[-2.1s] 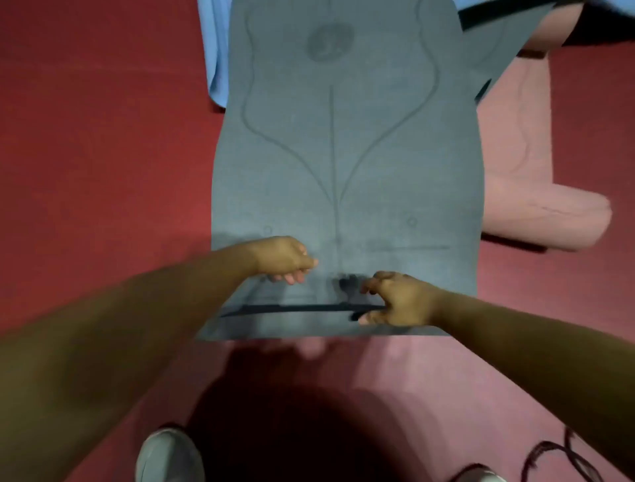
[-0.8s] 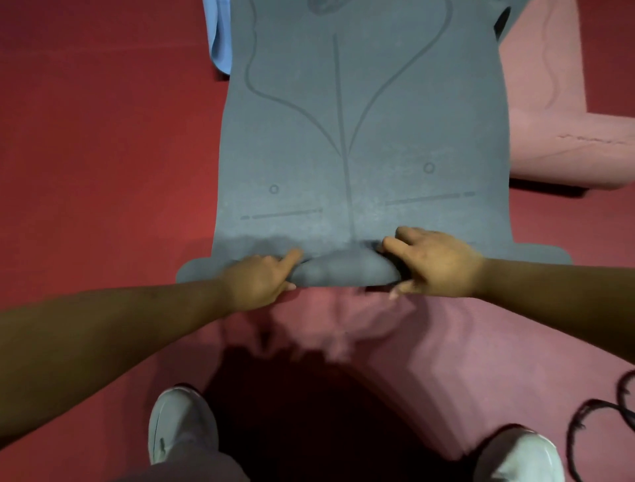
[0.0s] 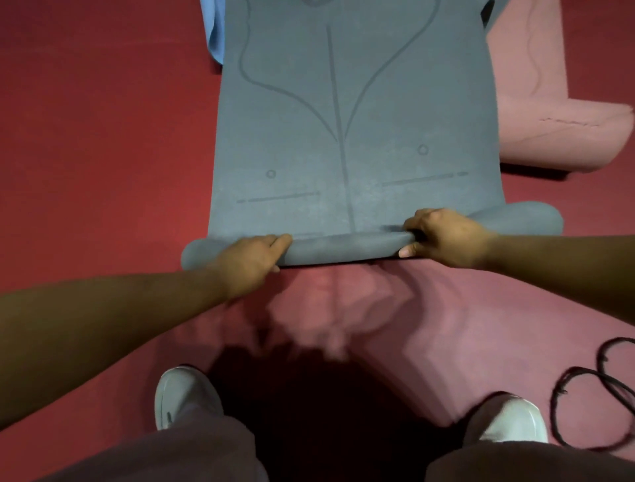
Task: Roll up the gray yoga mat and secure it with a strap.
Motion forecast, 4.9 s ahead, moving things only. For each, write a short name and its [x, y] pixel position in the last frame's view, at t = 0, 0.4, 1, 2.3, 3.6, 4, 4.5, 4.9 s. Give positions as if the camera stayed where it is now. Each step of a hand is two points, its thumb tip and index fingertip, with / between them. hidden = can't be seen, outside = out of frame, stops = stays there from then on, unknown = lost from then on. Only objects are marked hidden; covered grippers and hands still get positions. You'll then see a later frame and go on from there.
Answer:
gray yoga mat: [357, 137] [354, 155] [357, 173] [357, 169] [355, 159] [354, 163] [347, 169] [344, 163]
left hand: [270, 274]/[285, 241] [302, 279]/[297, 251] [300, 280]/[298, 280] [286, 266]/[295, 253] [288, 244]/[287, 224] [277, 257]/[285, 237] [266, 265]/[283, 242] [289, 279]/[278, 243]
right hand: [397, 253]/[407, 242] [391, 253]/[402, 258] [391, 263]/[391, 266] [408, 252]/[395, 242] [402, 235]/[401, 220] [392, 248]/[391, 238] [392, 256]/[391, 235] [393, 234]/[392, 227]

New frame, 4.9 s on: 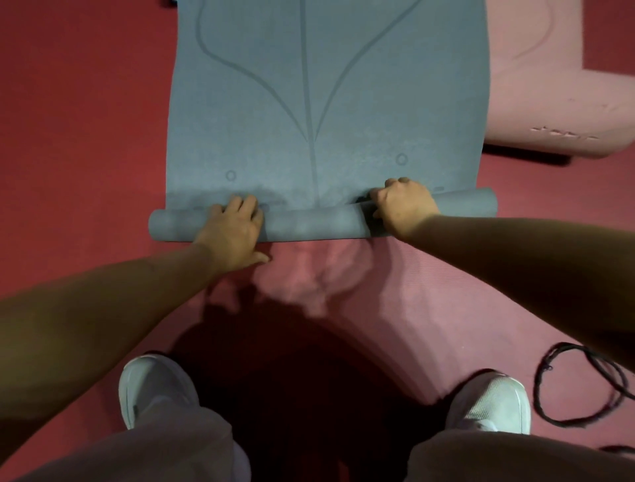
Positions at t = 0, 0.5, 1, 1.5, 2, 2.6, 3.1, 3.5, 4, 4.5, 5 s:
gray yoga mat: [326, 121] [328, 112] [325, 98] [325, 94] [308, 150] [308, 143] [309, 131] [308, 117] [307, 112] [307, 101] [289, 147]
left hand: [265, 257]/[251, 216] [250, 206]/[254, 190] [269, 226]/[262, 166] [251, 193]/[262, 175] [227, 291]/[248, 271] [247, 308]/[266, 242] [262, 276]/[266, 213] [247, 237]/[258, 208] [265, 231]/[264, 171] [256, 238]/[245, 171] [225, 289]/[248, 239]
right hand: [381, 206]/[380, 198] [370, 206]/[383, 181] [361, 208]/[378, 157] [376, 192]/[373, 164] [357, 292]/[348, 257] [353, 258]/[353, 223] [338, 272]/[355, 209] [345, 232]/[344, 194] [344, 198]/[346, 184] [337, 209]/[336, 170] [320, 297]/[314, 240]

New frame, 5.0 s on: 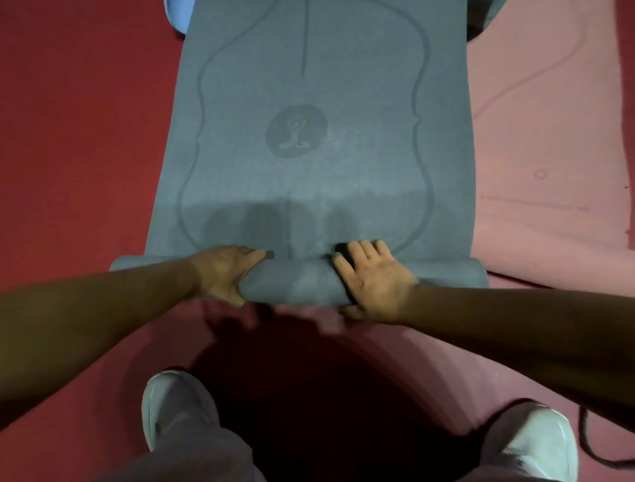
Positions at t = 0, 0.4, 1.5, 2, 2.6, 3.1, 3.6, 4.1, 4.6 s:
gray yoga mat: [314, 164] [312, 156] [311, 135] [301, 168] [299, 141] [302, 132] [307, 166] [310, 142] [313, 140]
left hand: [248, 306]/[271, 256] [254, 283]/[271, 234] [288, 242]/[291, 192] [255, 296]/[275, 252] [289, 250]/[282, 206] [273, 259]/[286, 191] [257, 286]/[285, 246] [285, 233]/[280, 206] [278, 221]/[284, 176]
right hand: [344, 317]/[338, 257] [342, 297]/[334, 239] [346, 251]/[349, 183] [327, 297]/[320, 258] [333, 209]/[344, 208] [331, 251]/[337, 201] [326, 296]/[329, 252] [334, 216]/[355, 198] [345, 245]/[352, 190]

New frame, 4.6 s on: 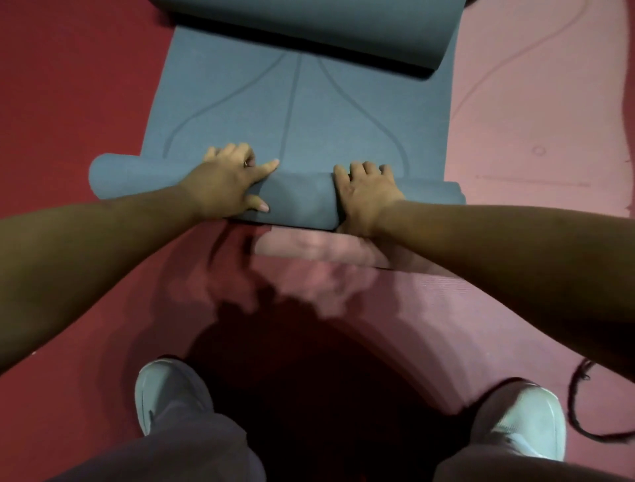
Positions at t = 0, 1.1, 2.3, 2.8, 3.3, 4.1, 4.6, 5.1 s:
gray yoga mat: [298, 119] [303, 87] [308, 103] [305, 134] [302, 113] [302, 113] [302, 151] [308, 124]
left hand: [264, 206]/[270, 159] [280, 192]/[278, 128] [284, 211]/[289, 141] [294, 237]/[298, 197] [279, 150]/[264, 120] [255, 206]/[254, 128] [257, 238]/[267, 180] [247, 166]/[250, 129]
right hand: [333, 229]/[340, 172] [358, 191]/[361, 137] [368, 162]/[375, 162] [381, 235]/[375, 186] [372, 144]/[379, 108] [371, 173]/[358, 115] [386, 213]/[368, 165] [364, 137]/[383, 115]

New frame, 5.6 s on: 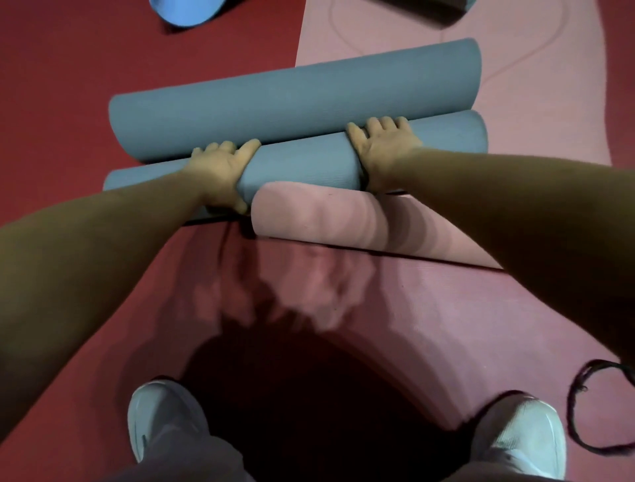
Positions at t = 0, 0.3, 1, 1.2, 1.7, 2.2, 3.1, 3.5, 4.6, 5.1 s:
gray yoga mat: [298, 132] [300, 125] [294, 145] [304, 133] [305, 135] [307, 161] [298, 135] [303, 133] [303, 137] [301, 127]
left hand: [249, 218]/[257, 146] [233, 187]/[251, 125] [245, 223]/[246, 153] [238, 179]/[233, 149] [251, 224]/[247, 165] [249, 248]/[249, 193] [254, 193]/[232, 133] [251, 222]/[241, 159] [261, 206]/[255, 141] [257, 160]/[239, 111]
right hand: [364, 193]/[354, 125] [364, 172]/[356, 111] [365, 202]/[357, 145] [353, 160]/[377, 118] [354, 172]/[361, 133] [372, 222]/[360, 162] [355, 144]/[366, 131] [365, 204]/[358, 133] [357, 149]/[358, 94] [349, 165]/[360, 100]

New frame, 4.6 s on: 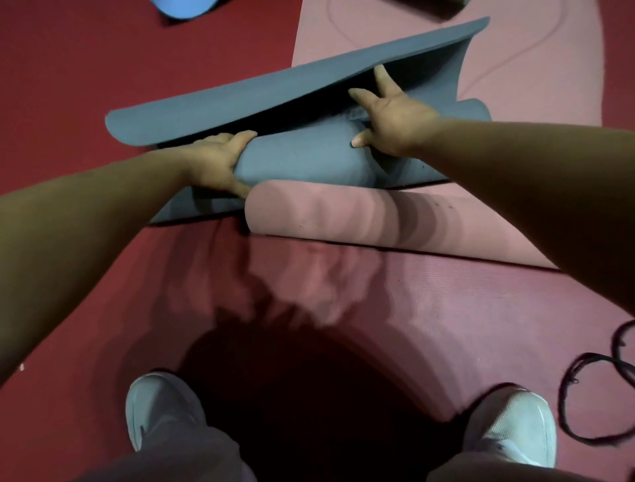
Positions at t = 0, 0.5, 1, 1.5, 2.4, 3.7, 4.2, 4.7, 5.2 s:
gray yoga mat: [300, 131] [298, 121] [295, 121] [293, 113] [289, 120] [279, 121] [282, 122] [288, 99] outside
left hand: [258, 200]/[252, 135] [253, 154]/[236, 104] [252, 177]/[242, 113] [235, 143]/[227, 85] [244, 169]/[264, 104] [254, 150]/[284, 117] [290, 141]/[295, 77] [303, 149]/[292, 59] outside
right hand: [353, 143]/[354, 87] [345, 160]/[357, 94] [348, 125]/[356, 54] [356, 145]/[360, 60] [414, 58]/[474, 46] [441, 94]/[442, 79] [428, 161]/[421, 86] [440, 122]/[430, 39] unknown

